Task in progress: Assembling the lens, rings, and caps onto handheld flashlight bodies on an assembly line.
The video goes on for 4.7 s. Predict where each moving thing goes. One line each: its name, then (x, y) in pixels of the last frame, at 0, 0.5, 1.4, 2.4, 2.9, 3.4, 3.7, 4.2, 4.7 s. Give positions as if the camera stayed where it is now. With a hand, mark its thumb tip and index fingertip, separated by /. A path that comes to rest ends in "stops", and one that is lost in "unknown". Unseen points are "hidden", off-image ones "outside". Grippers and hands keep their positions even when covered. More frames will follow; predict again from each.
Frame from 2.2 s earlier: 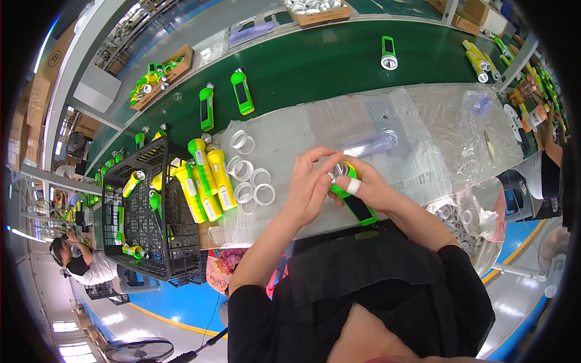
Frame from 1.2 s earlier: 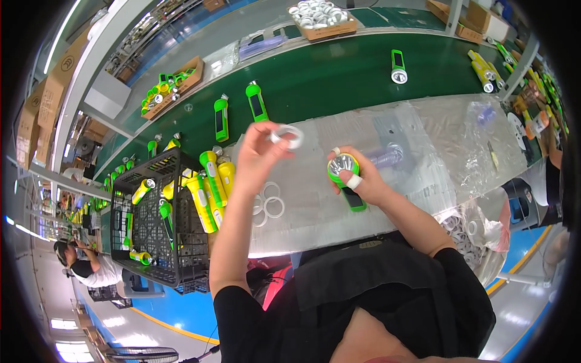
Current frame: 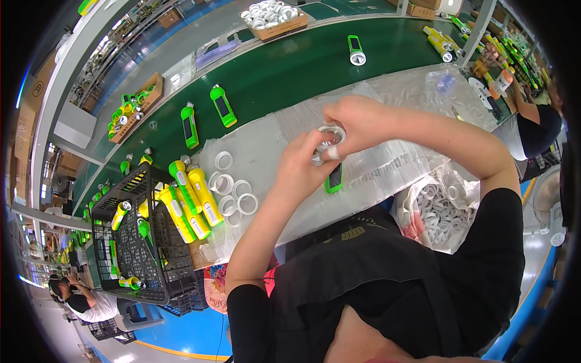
green and yellow flashlight: (333, 172) (336, 173) (336, 176) (331, 215) (282, 60) (322, 44) stops
green and yellow flashlight: (356, 50) (356, 50) (356, 50) (356, 50) (365, 43) (328, 50) (322, 62) (358, 44) (349, 43)
green and yellow flashlight: (223, 106) (223, 106) (223, 106) (223, 106) (223, 106) (223, 106) (223, 106) (244, 98) (324, 132)
white plastic ring: (330, 139) (334, 138) (332, 140) (317, 206) (281, 71) (314, 63) (338, 59) stops
left hand: (339, 157)/(329, 138) (344, 156)/(334, 137) (344, 154)/(334, 137) (332, 216)/(334, 190) (292, 80)/(287, 67) (317, 83)/(315, 54) (324, 98)/(314, 81) (255, 98)/(231, 84) (310, 141)/(299, 114)
right hand: (336, 157)/(338, 129) (335, 155)/(345, 125) (333, 150)/(343, 123) (329, 243)/(302, 223) (359, 61)/(373, 46) (350, 41)/(338, 54) (336, 52)/(329, 54) (364, 50)/(374, 48) (315, 115)/(306, 115)

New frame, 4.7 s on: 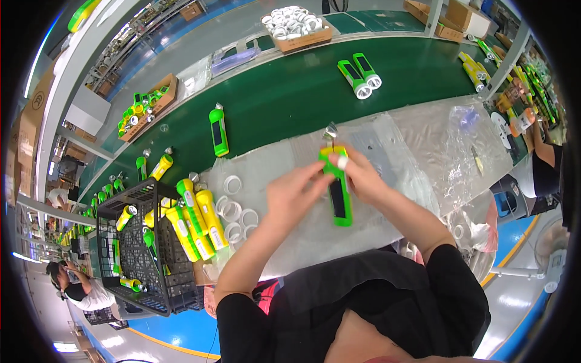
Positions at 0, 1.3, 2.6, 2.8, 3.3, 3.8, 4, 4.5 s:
green and yellow flashlight: (338, 186) (356, 240) (312, 227) (313, 230) (317, 235) (333, 247) stops
white plastic ring: (232, 185) (232, 185) (236, 169) (272, 184) (299, 220) (338, 213) (340, 208) (336, 198)
left hand: (322, 181)/(314, 152) (325, 205)/(323, 178) (250, 175)/(242, 153) (281, 192)/(269, 183) (309, 236)/(303, 210) (344, 222)/(335, 201) (347, 216)/(336, 200) (346, 209)/(334, 197)
right hand: (330, 156)/(321, 150) (347, 213)/(338, 202) (303, 218)/(295, 199) (305, 221)/(297, 201) (308, 224)/(301, 192) (351, 215)/(338, 195) (349, 219)/(346, 198) (344, 208)/(359, 179)

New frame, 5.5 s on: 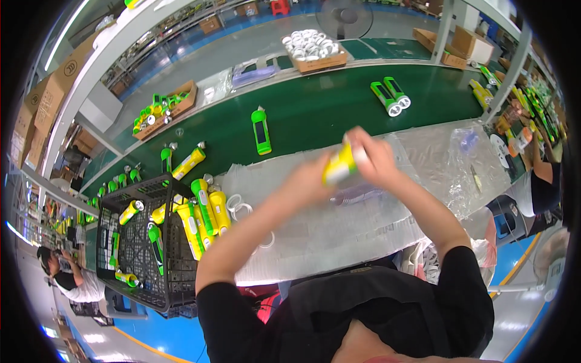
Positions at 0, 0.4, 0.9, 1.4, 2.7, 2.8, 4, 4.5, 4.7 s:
green and yellow flashlight: (385, 98) (387, 91) (414, 99) stops
green and yellow flashlight: (397, 93) (400, 90) (424, 95) stops
green and yellow flashlight: (340, 165) (374, 95) (390, 106) stops
green and yellow flashlight: (261, 132) (263, 128) (345, 194) (347, 256) (337, 257) (336, 257) (345, 229) (351, 231) (351, 230)
white plastic ring: (356, 148) (376, 134) (399, 118) stops
white plastic ring: (265, 239) (265, 239) (265, 239) (265, 239) (265, 239) (265, 239) (337, 202) (351, 199) (352, 195)
left hand: (337, 191)/(336, 154) (277, 142)/(260, 124) (325, 179)/(307, 166) (329, 229)/(337, 222) (326, 237)/(335, 220) (325, 237)/(333, 218) (339, 221)/(336, 200) (357, 215)/(349, 197) (360, 213)/(352, 194)
right hand: (351, 149)/(351, 143) (377, 104)/(388, 99) (340, 175)/(331, 165) (328, 244)/(320, 225) (326, 236)/(315, 219) (325, 235)/(314, 218) (346, 212)/(342, 183) (361, 220)/(355, 192) (355, 211)/(368, 180)

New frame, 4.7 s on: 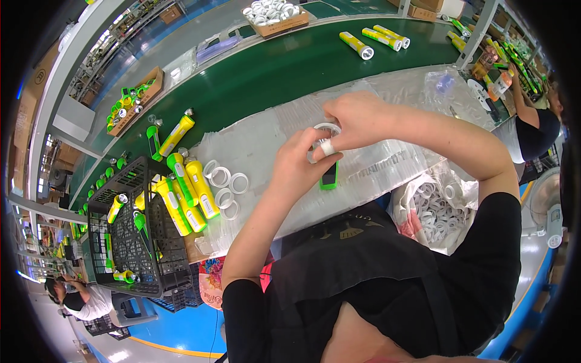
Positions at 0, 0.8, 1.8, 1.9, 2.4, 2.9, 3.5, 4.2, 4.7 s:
green and yellow flashlight: (329, 169) (332, 175) (319, 161) (316, 180) (314, 49) (352, 41) stops
green and yellow flashlight: (182, 179) (182, 179) (182, 179) (182, 179) (182, 179) (201, 154) (328, 196) (351, 183) (344, 185)
white plastic ring: (325, 136) (335, 139) (343, 127) (347, 135) (343, 48) (361, 49) stops
left hand: (337, 155)/(326, 135) (342, 155)/(334, 136) (353, 177)/(330, 112) (345, 187)/(336, 124) (218, 152)/(193, 136) (213, 168)/(191, 157) (288, 143)/(296, 132) (316, 149)/(305, 127) (322, 169)/(326, 146)
right hand: (332, 154)/(341, 121) (337, 145)/(348, 121) (352, 141)/(348, 114) (358, 143)/(347, 116) (334, 48)/(342, 49) (290, 102)/(284, 100) (313, 188)/(303, 171) (343, 151)/(331, 147) (330, 164)/(319, 157)

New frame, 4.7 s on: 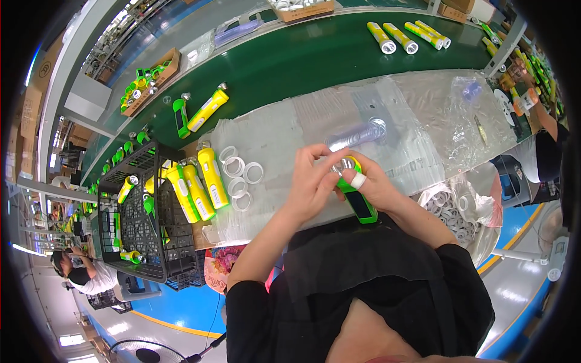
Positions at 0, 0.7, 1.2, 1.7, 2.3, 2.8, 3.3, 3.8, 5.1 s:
green and yellow flashlight: (356, 191) (331, 158) (330, 160) (338, 163) (346, 166) (345, 168) (339, 158) (324, 98) (324, 128)
white plastic ring: (253, 172) (256, 173) (309, 138) (331, 136) (348, 136) (345, 133) (360, 117) (336, 81) hidden
left hand: (336, 172)/(341, 147) (273, 174)/(266, 140) (316, 159)/(307, 141) (331, 163)/(328, 136) (359, 159)/(345, 138) (357, 152)/(343, 133) (348, 176)/(337, 110) (315, 116)/(313, 90) (318, 146)/(309, 120)
right hand: (344, 167)/(333, 157) (326, 145)/(316, 128) (316, 151)/(309, 134) (341, 150)/(336, 121) (365, 147)/(355, 132) (348, 147)/(354, 117) (360, 135)/(355, 117) (331, 70)/(331, 79) (318, 96)/(313, 101)

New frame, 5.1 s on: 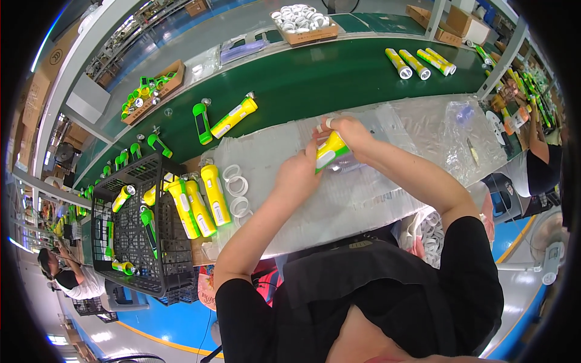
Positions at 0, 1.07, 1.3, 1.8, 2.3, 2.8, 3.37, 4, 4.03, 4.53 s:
green and yellow flashlight: (328, 152) (299, 184) (306, 186) (314, 190) (319, 195) (322, 208) (335, 162) (360, 61) (365, 59) (384, 65)
green and yellow flashlight: (234, 117) (234, 117) (234, 117) (234, 117) (234, 117) (234, 117) (249, 113) (258, 111) (258, 111) (332, 146)
white plastic ring: hidden (289, 172) (298, 175) (308, 183) (316, 189) (300, 179) (313, 126) (375, 61) (379, 62) (390, 74)
left hand: (320, 169)/(314, 144) (303, 173)/(305, 152) (311, 182)/(313, 157) (332, 184)/(319, 163) (323, 188)/(324, 166) (300, 176)/(317, 161) (323, 146)/(308, 120) (268, 114)/(253, 95) (265, 116)/(252, 99) (325, 156)/(319, 141)
right hand: (324, 121)/(318, 126) (289, 197)/(291, 168) (299, 201)/(305, 171) (304, 207)/(302, 182) (308, 210)/(303, 178) (323, 226)/(309, 221) (349, 149)/(314, 182) (369, 70)/(372, 57) (373, 70)/(377, 57) (333, 129)/(322, 118)

